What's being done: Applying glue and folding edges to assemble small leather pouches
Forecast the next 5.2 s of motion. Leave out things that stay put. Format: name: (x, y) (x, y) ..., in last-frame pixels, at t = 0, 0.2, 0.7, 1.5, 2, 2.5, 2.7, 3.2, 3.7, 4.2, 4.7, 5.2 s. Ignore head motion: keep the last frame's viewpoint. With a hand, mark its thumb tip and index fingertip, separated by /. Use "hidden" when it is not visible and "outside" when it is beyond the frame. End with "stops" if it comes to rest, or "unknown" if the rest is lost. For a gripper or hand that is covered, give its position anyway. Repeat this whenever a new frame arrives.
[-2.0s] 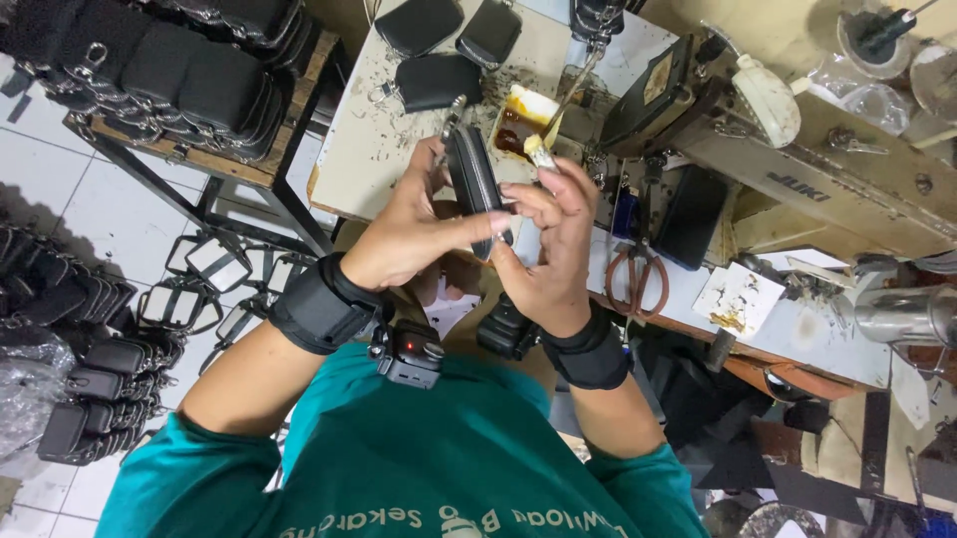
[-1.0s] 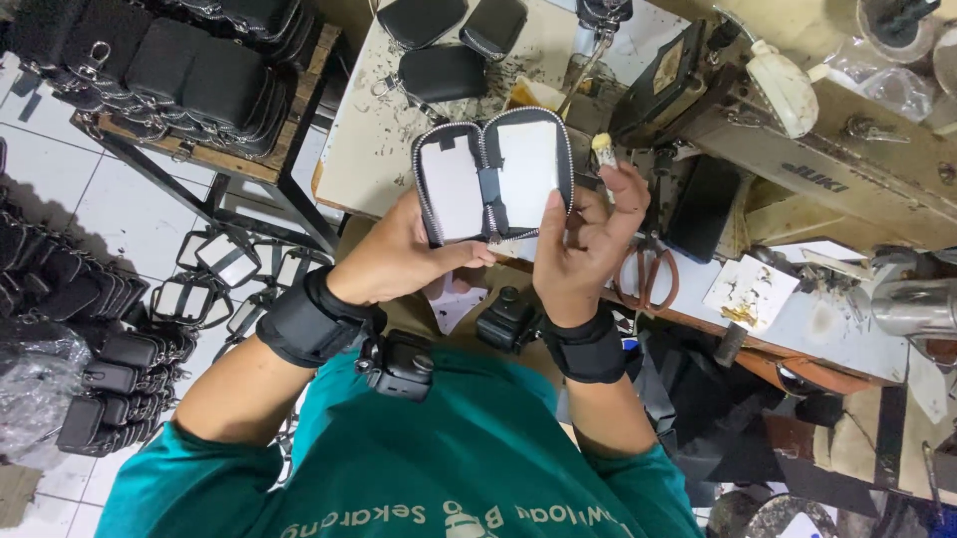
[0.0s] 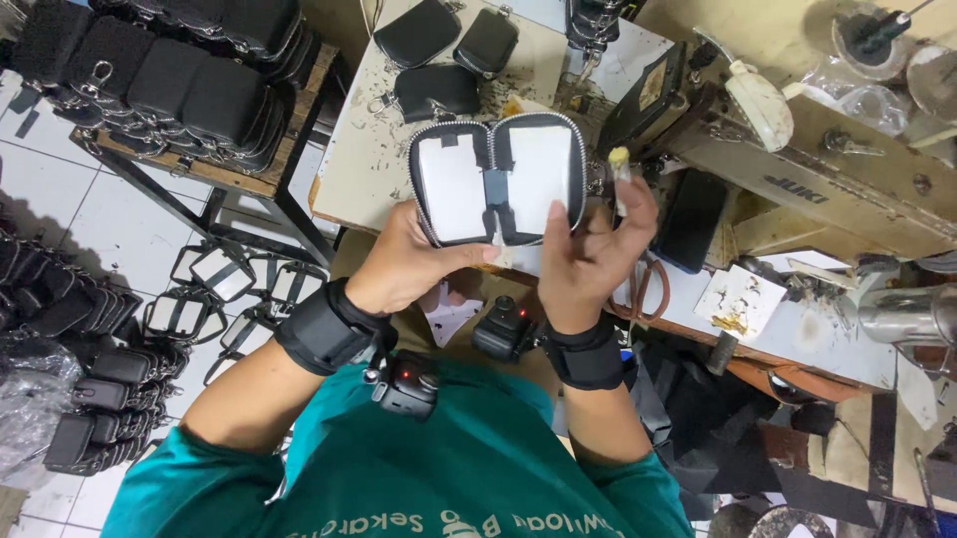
black zippered pouch with white lining: (496, 178) (503, 175) (520, 177) (518, 198) (528, 220) (498, 259) (497, 262) (493, 267) (483, 257) (491, 206) (471, 231) (413, 179)
small white glue applicator stick: (621, 169) (629, 162) (631, 163) (644, 175) (649, 168) (597, 170) (585, 165) (573, 168) (564, 162) (600, 156) (553, 166) (596, 165)
left hand: (505, 252)/(495, 221) (497, 256)/(494, 233) (479, 244)/(488, 235) (439, 175)/(441, 155) (445, 221)/(453, 225) (475, 186)/(483, 180) (470, 188)/(476, 193) (461, 187)/(458, 201) (458, 172)/(457, 192) (468, 253)/(480, 229) (453, 255)/(472, 228) (407, 201)/(403, 178)
right hand: (559, 206)/(625, 184) (572, 201)/(633, 178) (586, 196)/(638, 173) (589, 209)/(649, 191) (609, 204)/(653, 187) (560, 204)/(602, 184) (565, 202)/(592, 184) (568, 199)/(582, 174) (529, 211)/(570, 172) (584, 191)/(610, 171) (514, 200)/(553, 166) (599, 172)/(609, 159)

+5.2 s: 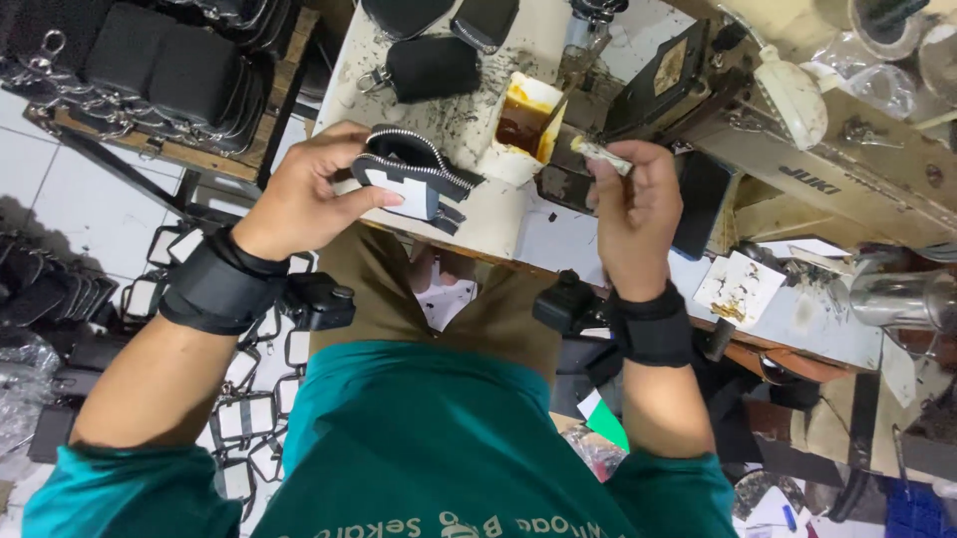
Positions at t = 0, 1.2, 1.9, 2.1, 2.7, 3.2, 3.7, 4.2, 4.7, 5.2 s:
black zippered pouch with white lining: (407, 176) (393, 165) (415, 183) (418, 186) (416, 188) (418, 187) (418, 186) (420, 187) (393, 160) (375, 145)
small white glue applicator stick: (601, 155) (527, 115) (497, 214) (477, 216) hidden hidden hidden hidden (529, 165) (519, 114)
left hand: (400, 200)/(396, 175) (382, 178)/(385, 164) (399, 192)/(409, 170) (400, 197)/(408, 180) (401, 194)/(408, 168) (401, 193)/(406, 181) (403, 196)/(408, 167) (405, 195)/(409, 172) (382, 176)/(385, 145) (336, 114)/(375, 106)
right hand: (604, 163)/(614, 149) (526, 107)/(523, 97) (505, 216)/(497, 206) (477, 219)/(475, 212) (463, 218)/(464, 225) (471, 223)/(483, 240) (477, 220)/(491, 238) (462, 228)/(441, 225) (542, 168)/(532, 153) (519, 102)/(516, 90)

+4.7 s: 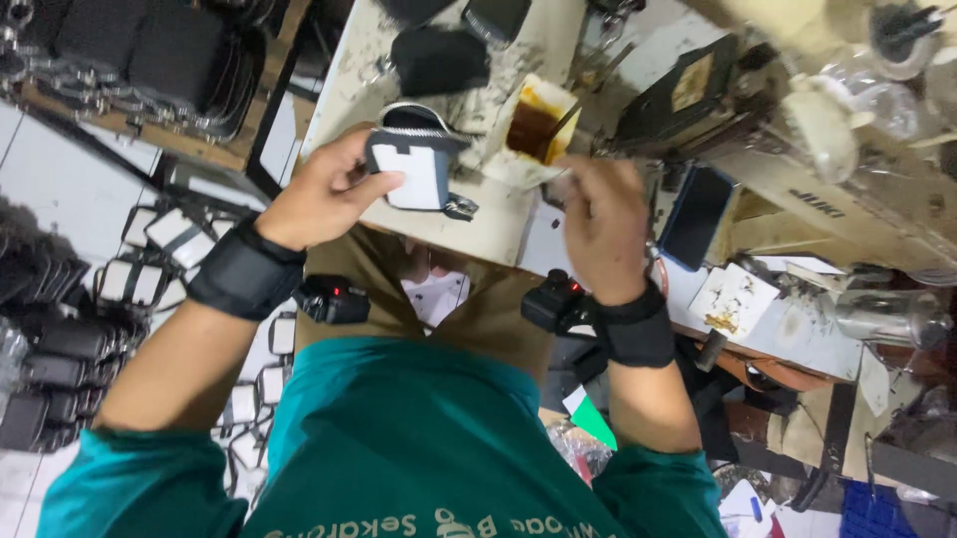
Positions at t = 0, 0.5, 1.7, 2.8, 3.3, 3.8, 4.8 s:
black zippered pouch with white lining: (411, 164) (395, 150) (433, 166) (444, 184) (467, 246) (432, 185) (414, 164)
small white glue applicator stick: (550, 176) (538, 121) (448, 237) (460, 242) (583, 156) (602, 133) (524, 119)
left hand: (399, 180)/(404, 149) (357, 117)/(397, 110) (402, 139)/(434, 161) (422, 155)/(455, 180) (460, 199)/(488, 213) (437, 205)/(387, 166) (410, 194)/(351, 138)
right hand: (563, 180)/(554, 165) (540, 110)/(537, 96) (479, 235)/(463, 236) (495, 248)/(471, 248) (639, 158)/(608, 139) (612, 162)/(593, 152) (527, 104)/(523, 101)

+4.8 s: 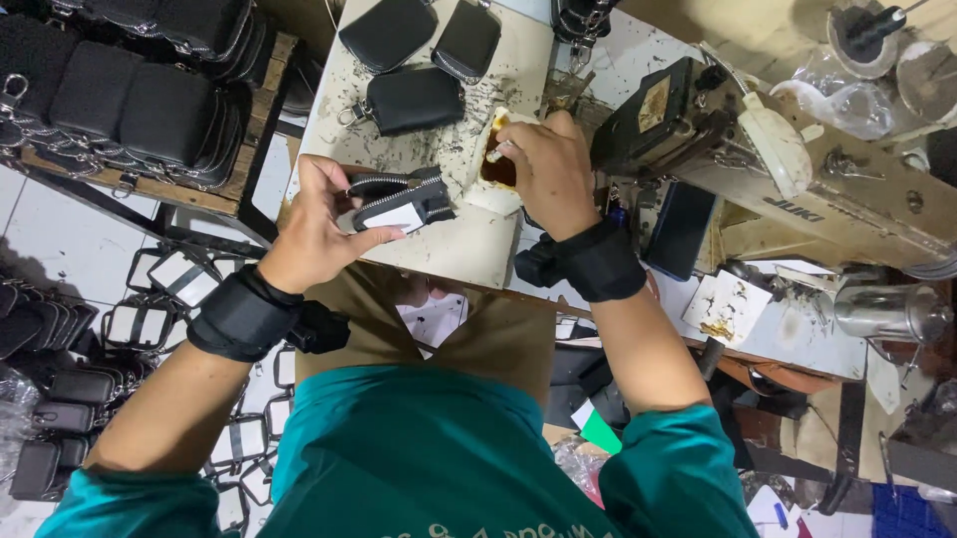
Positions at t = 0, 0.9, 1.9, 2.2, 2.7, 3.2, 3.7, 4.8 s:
black zippered pouch with white lining: (398, 202) (410, 220) (418, 223) (421, 226) (422, 226) (424, 223) (420, 227) (412, 217)
small white glue applicator stick: (501, 151) (506, 225) hidden hidden hidden hidden hidden (478, 220)
left hand: (396, 230)/(336, 183) (397, 235)/(389, 218) (401, 239)/(391, 221) (402, 242)/(393, 222) (402, 241)/(393, 224) (407, 242)/(397, 219) stops
right hand: (502, 137)/(498, 135) (516, 223)/(507, 214) (459, 239)/(460, 249) (464, 239)/(467, 247) (469, 240)/(467, 241) (461, 237)/(461, 246) (458, 232)/(457, 234) (496, 222)/(478, 214)

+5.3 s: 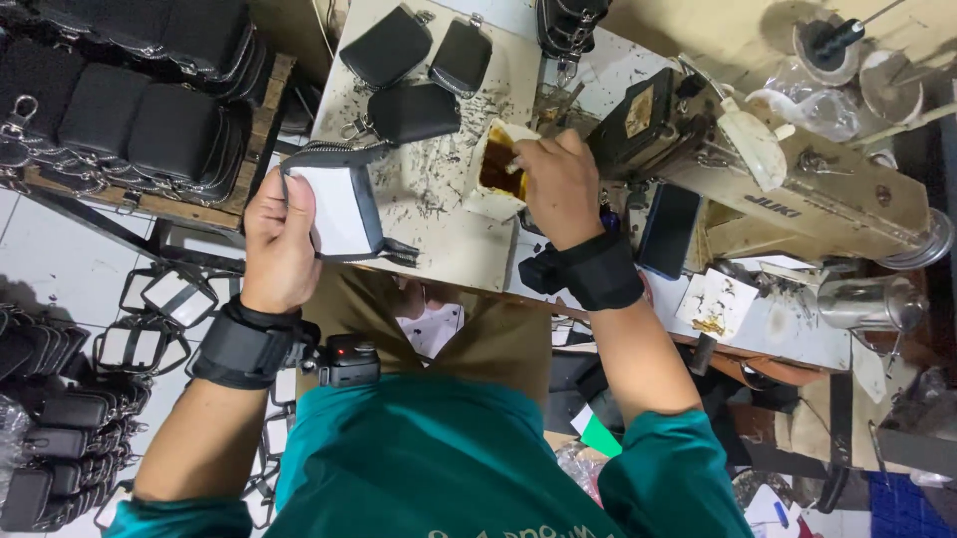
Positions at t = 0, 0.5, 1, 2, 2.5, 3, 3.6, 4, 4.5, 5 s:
black zippered pouch with white lining: (336, 206) (373, 214) (399, 220) (408, 231) (404, 230) (403, 232) (397, 226) (349, 184) (335, 193) (367, 189)
small white glue applicator stick: (516, 163) (536, 175) (429, 253) (415, 258) (430, 265) (424, 275) (437, 273) (550, 159) (516, 154) (529, 174)
left hand: (289, 169)/(320, 171) (327, 163)/(370, 182) (359, 164)/(400, 184) (376, 189)/(405, 220) (377, 177)/(416, 208) (374, 183)/(415, 217) (358, 170)/(401, 197) (277, 146)/(312, 154) (280, 179)/(285, 187) (317, 202)/(316, 200)
right hand: (522, 153)/(520, 150) (537, 169)/(530, 159) (466, 255)/(433, 251) (444, 258)/(416, 253) (459, 264)/(436, 265) (457, 269)/(430, 272) (465, 267)/(445, 274) (567, 155)/(560, 148) (513, 138)/(511, 140) (539, 167)/(532, 157)

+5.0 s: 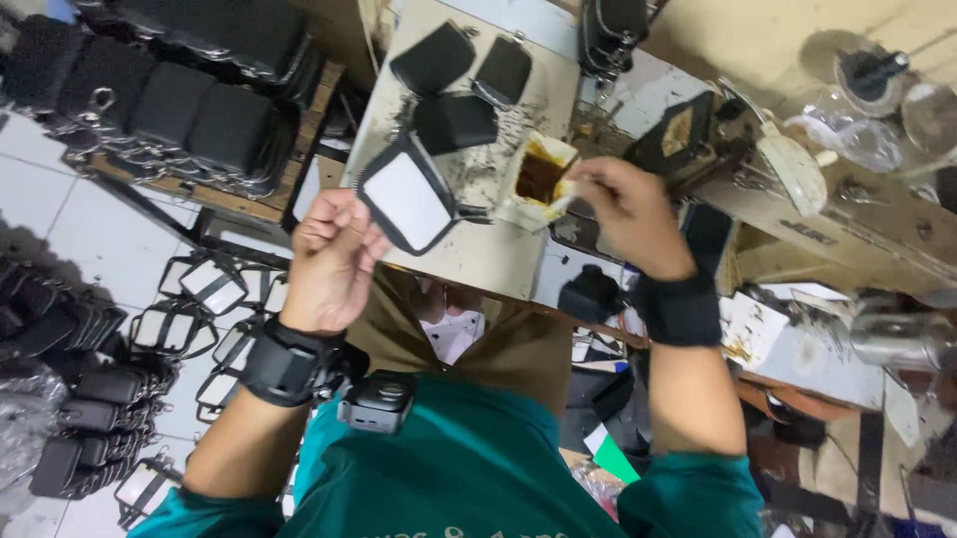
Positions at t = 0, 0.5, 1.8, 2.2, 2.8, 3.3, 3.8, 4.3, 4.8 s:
black zippered pouch with white lining: (408, 197) (466, 201) (473, 234) (471, 228) (490, 241) (480, 243) (482, 246) (409, 210) (414, 211)
small white glue applicator stick: (565, 191) (533, 187) (467, 223) (462, 237) (533, 202) (480, 225) (467, 228) (549, 183) (545, 183)
left hand: (360, 207)/(359, 205) (415, 218)/(415, 214) (444, 233)/(446, 234) (443, 229)/(447, 231) (446, 234)/(450, 235) (446, 237)/(452, 238) (451, 232)/(457, 231) (371, 201)/(371, 197) (379, 201)/(385, 195)
right hand: (576, 185)/(569, 176) (562, 187)/(554, 169) (493, 218)/(480, 213) (481, 244)/(463, 245) (556, 207)/(544, 201) (502, 226)/(482, 225) (490, 230)/(465, 230) (566, 178)/(556, 174) (555, 172)/(547, 172)

